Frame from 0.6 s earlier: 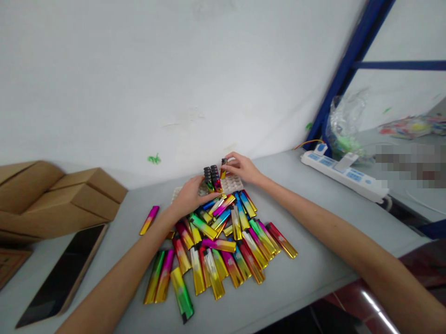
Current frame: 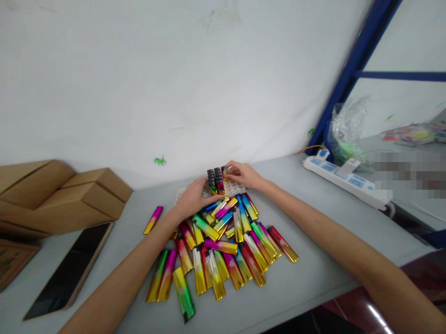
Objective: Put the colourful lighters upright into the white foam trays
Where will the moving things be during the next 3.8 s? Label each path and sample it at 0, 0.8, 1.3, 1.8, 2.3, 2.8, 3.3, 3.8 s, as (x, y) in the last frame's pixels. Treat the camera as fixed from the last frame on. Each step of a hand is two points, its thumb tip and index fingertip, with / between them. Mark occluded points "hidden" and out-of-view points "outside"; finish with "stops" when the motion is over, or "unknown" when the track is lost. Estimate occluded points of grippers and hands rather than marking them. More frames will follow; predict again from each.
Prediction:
blue and gold lighter: hidden (251, 202) (251, 204) (252, 205) (251, 204) (252, 196) (249, 190) (258, 190)
right hand: (225, 178)/(224, 172) (246, 194)/(250, 193) (247, 205)/(250, 200) (251, 205)/(258, 210) (249, 204)/(255, 203) (246, 194)/(252, 198) (247, 180)/(242, 189) (253, 183)/(260, 198)

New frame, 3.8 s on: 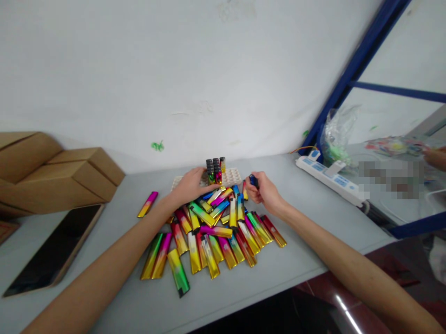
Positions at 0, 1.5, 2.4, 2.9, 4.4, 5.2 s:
blue and gold lighter: (254, 182) (225, 164) stops
red and gold lighter: (245, 191) (245, 191) (245, 191) (245, 191) (244, 179) (247, 181)
right hand: (250, 175)/(255, 189) (223, 167)/(222, 163) (226, 168)/(227, 156) (227, 172)/(228, 160) (239, 174)/(230, 181) (233, 180)/(246, 190)

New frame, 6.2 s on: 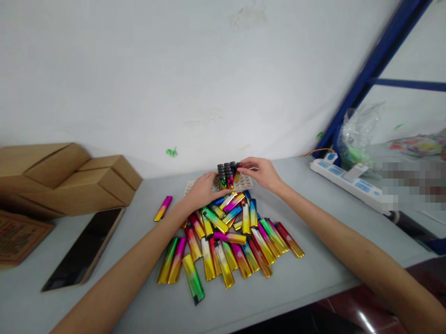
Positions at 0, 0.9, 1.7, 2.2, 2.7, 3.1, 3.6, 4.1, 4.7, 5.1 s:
blue and gold lighter: (254, 210) (254, 210) (257, 208) (254, 184) (269, 187) (263, 186) (246, 167) (238, 177) stops
right hand: (237, 171)/(237, 167) (238, 178)/(238, 177) (250, 210)/(251, 199) (249, 184)/(246, 184) (257, 184)/(272, 194) (251, 185)/(256, 187) (242, 167)/(240, 166) (237, 178)/(235, 173) (236, 180)/(238, 174) (238, 179)/(238, 179)

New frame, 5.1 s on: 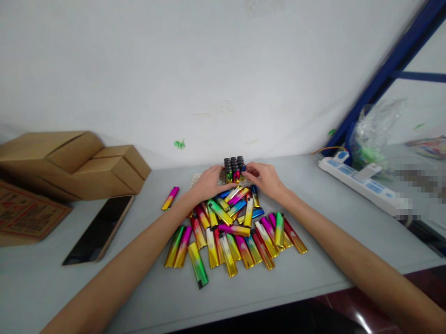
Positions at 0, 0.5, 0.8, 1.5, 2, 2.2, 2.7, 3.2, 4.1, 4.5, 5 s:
blue and gold lighter: (255, 196) (255, 196) (255, 196) (260, 179) (262, 179) (262, 179) (254, 172) (249, 172) (243, 175) stops
silver and gold lighter: (249, 212) (249, 212) (249, 212) (249, 212) (249, 212) (249, 212) (249, 212) (249, 212) (249, 212) (249, 213) (257, 189)
right hand: (243, 173)/(244, 173) (248, 181)/(249, 177) (252, 192)/(255, 185) (256, 178)/(252, 177) (247, 177)/(262, 189) (250, 179)/(261, 189) (252, 172)/(247, 170) (249, 173)/(248, 168) (244, 179)/(248, 177) (242, 204)/(267, 209) (249, 182)/(255, 188)

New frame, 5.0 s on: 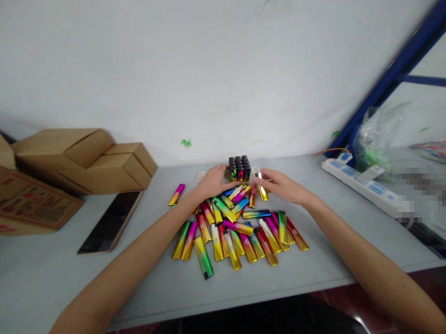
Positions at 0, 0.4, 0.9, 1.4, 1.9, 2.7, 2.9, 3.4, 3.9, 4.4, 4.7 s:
silver and gold lighter: (261, 186) (264, 183) (268, 178) (262, 169) (254, 158) (251, 162) stops
red and gold lighter: (252, 198) (252, 198) (252, 198) (252, 198) (252, 198) (252, 198) (252, 198) (253, 196) (263, 186) (264, 179) (259, 177)

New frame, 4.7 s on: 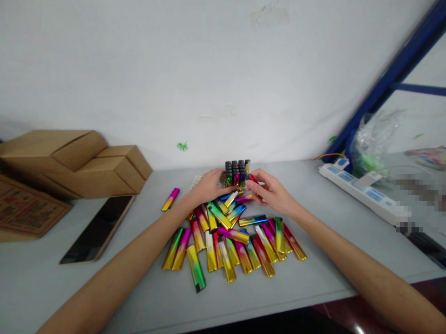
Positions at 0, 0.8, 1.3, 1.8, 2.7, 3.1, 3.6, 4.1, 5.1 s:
red and gold lighter: (256, 183) (263, 183) (260, 173) (255, 166) (249, 167) stops
magenta and gold lighter: (245, 199) (245, 199) (245, 199) (245, 199) (245, 199) (248, 197) (254, 187) (264, 185) (263, 172)
right hand: (248, 183)/(247, 184) (253, 181)/(263, 191) (256, 173)/(252, 175) (251, 165)/(251, 162) (249, 172)/(254, 167) (246, 205)/(240, 201) (246, 195)/(243, 195) (246, 185)/(263, 198) (257, 173)/(252, 172)

